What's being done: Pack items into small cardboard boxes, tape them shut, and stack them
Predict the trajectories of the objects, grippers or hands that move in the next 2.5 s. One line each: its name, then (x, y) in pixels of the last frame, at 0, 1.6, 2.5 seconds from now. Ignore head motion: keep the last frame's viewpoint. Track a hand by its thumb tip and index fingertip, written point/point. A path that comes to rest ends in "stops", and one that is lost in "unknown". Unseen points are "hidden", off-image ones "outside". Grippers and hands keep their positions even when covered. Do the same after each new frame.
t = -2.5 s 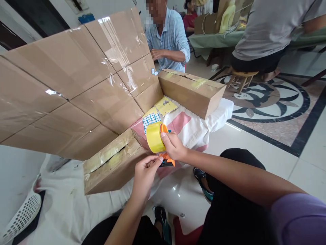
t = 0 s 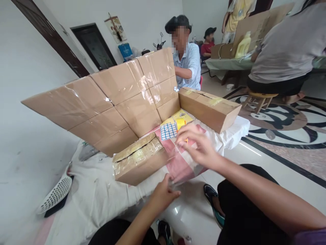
small cardboard box with worn taped flaps: (139, 161) (140, 157) (184, 154)
strip of clear tape: (175, 162) (148, 143) hidden
left hand: (181, 191)/(177, 181) (146, 162)/(143, 152) (140, 171)/(145, 165)
right hand: (179, 145)/(177, 150) (154, 141)/(151, 132) (204, 167)/(210, 123)

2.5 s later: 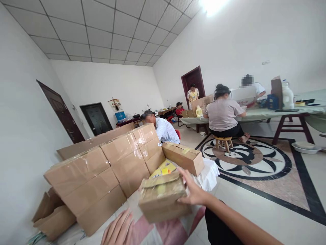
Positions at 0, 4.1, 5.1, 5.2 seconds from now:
small cardboard box with worn taped flaps: (163, 196) (181, 159) stops
small cardboard box: (53, 216) outside outside outside
green and white packet: hidden (50, 224) (114, 227) (114, 227)
left hand: (129, 227)/(134, 218) outside outside outside
right hand: (179, 204)/(177, 168) outside/(131, 206) (132, 227)/(128, 212) (132, 214)/(129, 200)

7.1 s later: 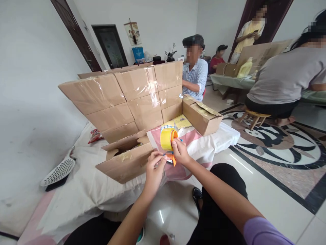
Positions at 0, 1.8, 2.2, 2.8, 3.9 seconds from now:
tape dispenser with yellow roll: (169, 144) (184, 146) (178, 138) stops
strip of clear tape: hidden (164, 165) (158, 167) (159, 164) (129, 136)
left hand: (166, 156)/(168, 159) (157, 172)/(160, 172) (153, 165)/(156, 166) (155, 173)/(154, 165) (125, 152)/(127, 146)
right hand: (173, 141)/(175, 149) (191, 133)/(190, 136) (181, 123)/(183, 129) (154, 148)/(152, 151) (131, 128)/(135, 131)

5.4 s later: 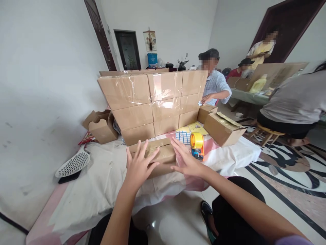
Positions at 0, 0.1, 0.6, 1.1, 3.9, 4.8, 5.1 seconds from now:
small cardboard box: (154, 157) (152, 158) (218, 161) (242, 147) (223, 128) stops
small cardboard box with yellow tape patch: (102, 127) (102, 127) (102, 127) (102, 127) (149, 155) (141, 161) (147, 161)
red snack packet: (88, 139) (88, 139) hidden hidden (89, 131) (123, 131) (156, 149)
left hand: (158, 161)/(159, 149) (158, 162)/(164, 158) unknown
right hand: (172, 168)/(170, 144) (168, 167)/(171, 135) (246, 176)/(258, 146) (248, 154)/(267, 146) (165, 162)/(167, 137) (166, 171)/(168, 140) (167, 171)/(167, 141)

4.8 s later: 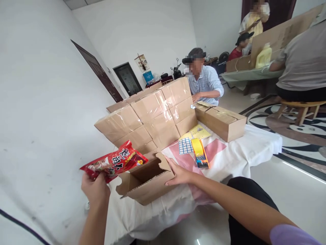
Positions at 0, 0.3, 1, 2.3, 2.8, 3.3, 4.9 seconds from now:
tape dispenser with yellow roll: (199, 152) (199, 152) (199, 152) (199, 152) (196, 154) (195, 159) (203, 153)
small cardboard box with yellow tape patch: (147, 181) (152, 179) (150, 180) (156, 179) (157, 178) (157, 181) (154, 179)
red snack packet: (115, 162) (151, 169) (152, 175) hidden hidden hidden hidden
left hand: (107, 171)/(99, 166) (137, 181)/(133, 175) (121, 209)/(134, 180) (157, 181)/(152, 170) (160, 178)/(154, 166) (170, 173)/(167, 163) (210, 188)/(207, 190)
right hand: (167, 188)/(165, 155) (167, 189)/(163, 156) (166, 183)/(163, 168) (198, 143)/(202, 136) (193, 152)/(195, 149) (196, 150)/(191, 150) (209, 139)/(206, 148)

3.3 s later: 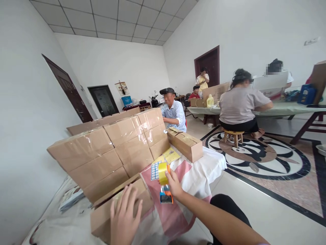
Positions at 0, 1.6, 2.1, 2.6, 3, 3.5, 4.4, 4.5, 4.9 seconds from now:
tape dispenser with yellow roll: (165, 181) (171, 174) (177, 172) (182, 171) stops
small cardboard box with yellow tape patch: (121, 211) (119, 209) (119, 209) (119, 209) (119, 209) (119, 209) (115, 208) stops
strip of clear tape: hidden (173, 203) (168, 197) (163, 191) (159, 186) (153, 197) (122, 188) stops
left hand: (138, 202)/(136, 190) (177, 210)/(175, 215) unknown
right hand: (164, 171)/(161, 172) (175, 160)/(174, 168) unknown

